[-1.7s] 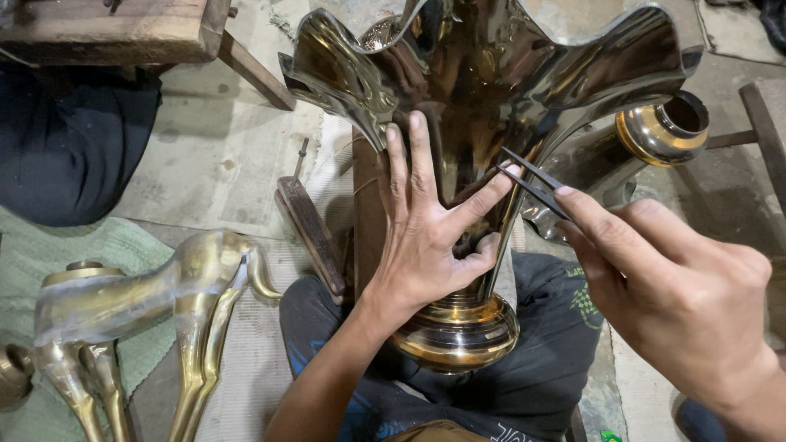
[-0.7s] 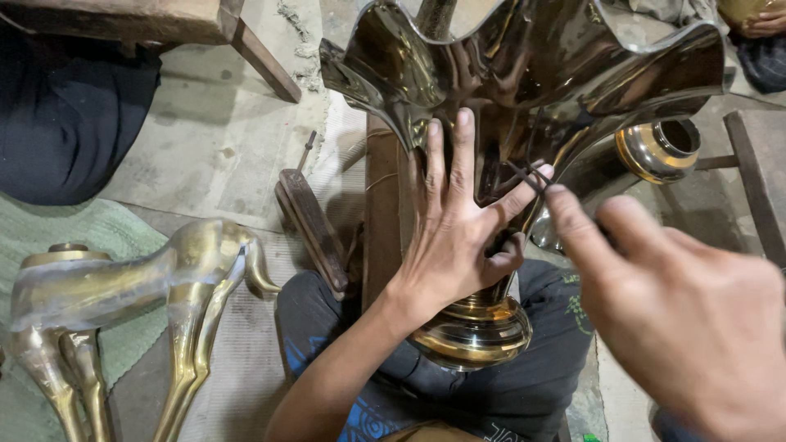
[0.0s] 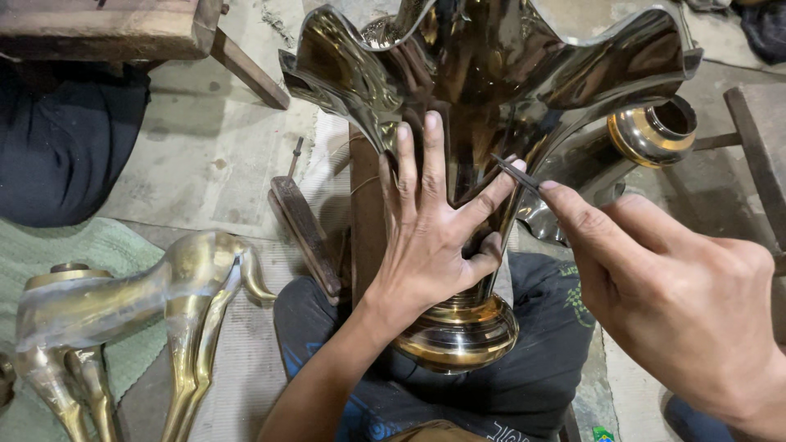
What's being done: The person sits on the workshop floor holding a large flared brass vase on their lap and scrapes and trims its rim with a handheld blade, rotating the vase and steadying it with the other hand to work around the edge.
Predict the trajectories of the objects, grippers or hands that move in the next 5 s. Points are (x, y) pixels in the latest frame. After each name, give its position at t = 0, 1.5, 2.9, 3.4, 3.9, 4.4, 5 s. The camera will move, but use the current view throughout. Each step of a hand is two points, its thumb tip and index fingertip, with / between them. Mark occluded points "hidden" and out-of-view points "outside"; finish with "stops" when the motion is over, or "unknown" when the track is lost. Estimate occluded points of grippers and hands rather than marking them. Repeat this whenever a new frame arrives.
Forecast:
large flared brass vase with wavy rim: (469, 162) (481, 163) (471, 163) (460, 164) (452, 171) stops
dark two-pronged metal divider tool: (547, 194) (529, 211) (560, 212) (562, 185) (536, 188) (529, 186) (544, 188)
left hand: (496, 238)/(518, 173) (511, 245)/(529, 182) (512, 245)/(468, 181) (489, 249)/(496, 168) (473, 249)/(482, 173) stops
right hand: (577, 232)/(550, 186) (556, 256)/(522, 184) (548, 264)/(548, 203) (589, 219)/(550, 177) (574, 207)/(536, 181) (565, 202)/(563, 189) (565, 209)/(541, 173)

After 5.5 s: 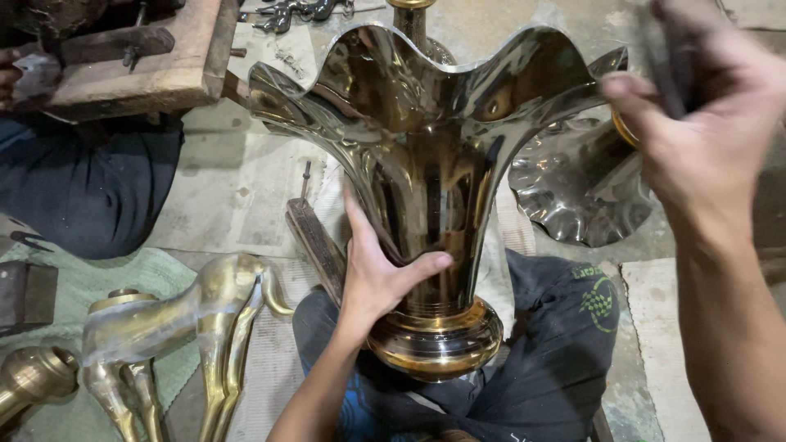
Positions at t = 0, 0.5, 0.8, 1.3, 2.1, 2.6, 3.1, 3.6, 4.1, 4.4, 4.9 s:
large flared brass vase with wavy rim: (430, 182) (425, 186) (446, 185) (450, 188) (460, 181) (465, 181) (468, 180) (468, 180) (478, 175) stops
dark two-pronged metal divider tool: (669, 61) (527, 102) (356, 116) (509, 179) (582, 227) (572, 221) (566, 221) (563, 221) (535, 219) (536, 191) (560, 213)
left hand: (448, 259)/(341, 177) (417, 260)/(374, 184) (404, 244)/(414, 199) (446, 244)/(359, 160) (487, 246)/(499, 198) (496, 244)/(512, 188) (499, 245)/(515, 191) (499, 245)/(516, 191) (504, 240)/(524, 183) (505, 243)/(528, 185) (503, 243)/(525, 190)
right hand: (604, 85)/(638, 31) (545, 77)/(528, 68) (394, 86)/(412, 87) (506, 174)/(526, 125) (572, 241)/(604, 202) (564, 239)/(578, 200) (570, 235)/(576, 204) (566, 241)/(568, 205) (577, 262)/(527, 205) (579, 242)/(553, 187) (572, 244)/(566, 194)

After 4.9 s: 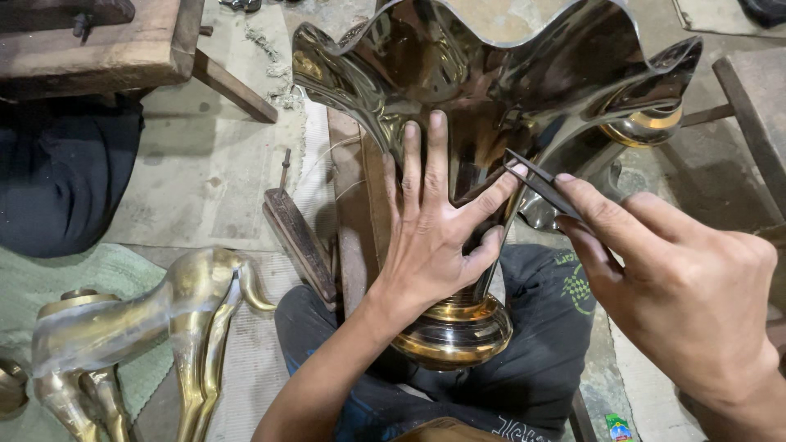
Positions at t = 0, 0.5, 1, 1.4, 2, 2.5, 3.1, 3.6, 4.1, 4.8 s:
dark two-pronged metal divider tool: (559, 199) (559, 199) (536, 205) (536, 201) (526, 197) (520, 196) (561, 202) (545, 199) (536, 200) (560, 204)
left hand: (495, 231)/(519, 177) (498, 233)/(520, 178) (500, 229)/(523, 170) (501, 230)/(526, 164) (511, 231)/(525, 169) (507, 224)/(523, 170) (500, 237)/(520, 198) (503, 233)/(514, 206) (519, 237)/(524, 201) (503, 240)/(510, 207)
right hand: (569, 229)/(566, 179) (571, 230)/(564, 179) (570, 253)/(530, 194) (563, 247)/(528, 187) (536, 249)/(507, 186) (530, 247)/(503, 191) (558, 237)/(549, 191) (564, 244)/(547, 191) (548, 251)/(538, 189) (545, 231)/(552, 196)

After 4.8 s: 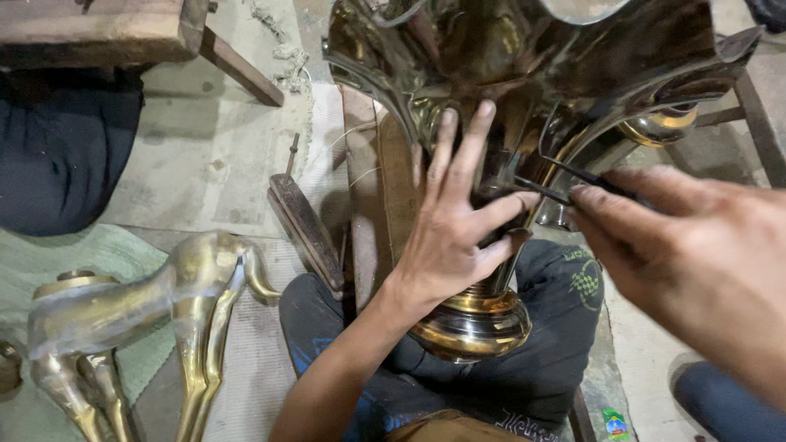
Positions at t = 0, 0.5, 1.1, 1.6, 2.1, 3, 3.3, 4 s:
large flared brass vase with wavy rim: (504, 150) (485, 159) (473, 163) (474, 164) (475, 162) (463, 168) (451, 169) (454, 157)
dark two-pronged metal divider tool: (587, 196) (593, 183) (567, 187) (564, 189) (563, 189) (612, 44) (402, 45) (576, 147)
left hand: (520, 233)/(532, 199) (498, 240)/(522, 166) (487, 245)/(509, 173) (486, 246)/(507, 173) (487, 242)/(481, 149) (417, 232)/(412, 167) (391, 218)/(411, 179) (433, 221)/(358, 132)
right hand: (570, 224)/(579, 188) (604, 203)/(568, 164) (610, 216)/(569, 172) (610, 222)/(583, 177) (598, 222)/(586, 156) (590, 28)/(622, 18) (461, 23)/(464, 8) (566, 147)/(581, 111)

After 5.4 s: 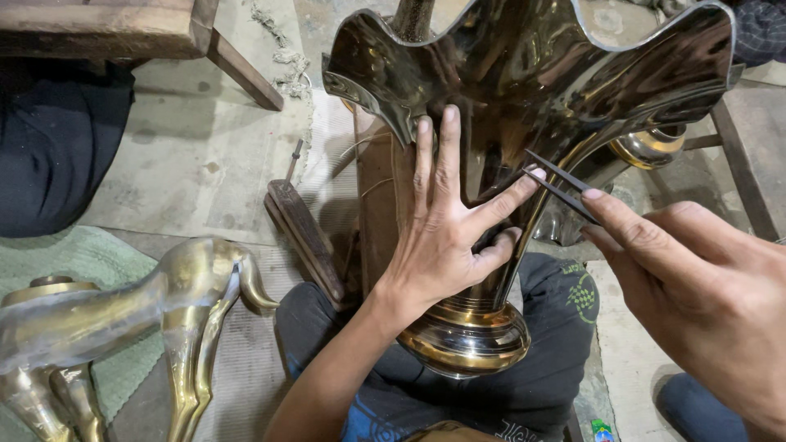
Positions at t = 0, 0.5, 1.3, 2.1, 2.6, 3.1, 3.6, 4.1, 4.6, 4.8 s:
dark two-pronged metal divider tool: (583, 200) (574, 199) (544, 181) (512, 175) (505, 172) (527, 177) (509, 174) (508, 173) (578, 193) (569, 199)
left hand: (509, 228)/(539, 177) (510, 231)/(533, 181) (514, 224)/(536, 175) (528, 231)/(533, 174) (514, 215)/(528, 171) (526, 224)/(533, 174) (515, 224)/(528, 176) (514, 219)/(527, 177) (528, 231)/(499, 153) (513, 233)/(519, 164)
right hand: (597, 239)/(594, 191) (600, 247)/(586, 196) (615, 244)/(560, 171) (566, 231)/(533, 178) (562, 227)/(542, 202) (583, 231)/(546, 171) (557, 234)/(534, 185) (565, 231)/(544, 204) (579, 239)/(561, 192) (580, 225)/(561, 176)

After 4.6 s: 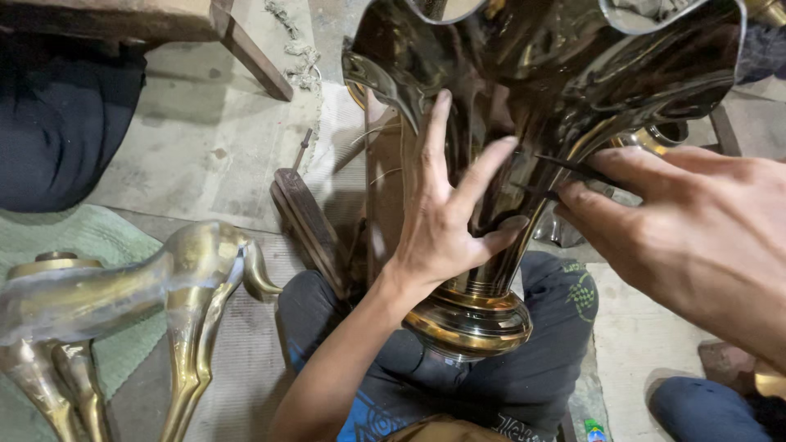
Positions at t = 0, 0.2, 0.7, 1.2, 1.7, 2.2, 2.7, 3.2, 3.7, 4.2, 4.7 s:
large flared brass vase with wavy rim: (504, 147) (500, 151) (488, 159) (485, 161) (485, 160) (468, 164) (444, 168) (439, 166) stops
dark two-pronged metal divider tool: (587, 184) (577, 191) (557, 177) (542, 176) (564, 183) (628, 260) (594, 222) (563, 220) (566, 219) (565, 216) (561, 212)
left hand: (535, 222)/(511, 143) (520, 225)/(530, 154) (504, 227)/(518, 162) (496, 229)/(511, 163) (495, 224)/(498, 156) (466, 226)/(486, 151) (447, 233)/(491, 197) (452, 232)/(490, 192) stops
right hand: (586, 229)/(569, 183) (587, 216)/(570, 168) (604, 215)/(570, 180) (592, 213)/(568, 179) (596, 226)/(571, 176) (609, 275)/(626, 230) (595, 224)/(612, 201) (553, 231)/(575, 200) stops

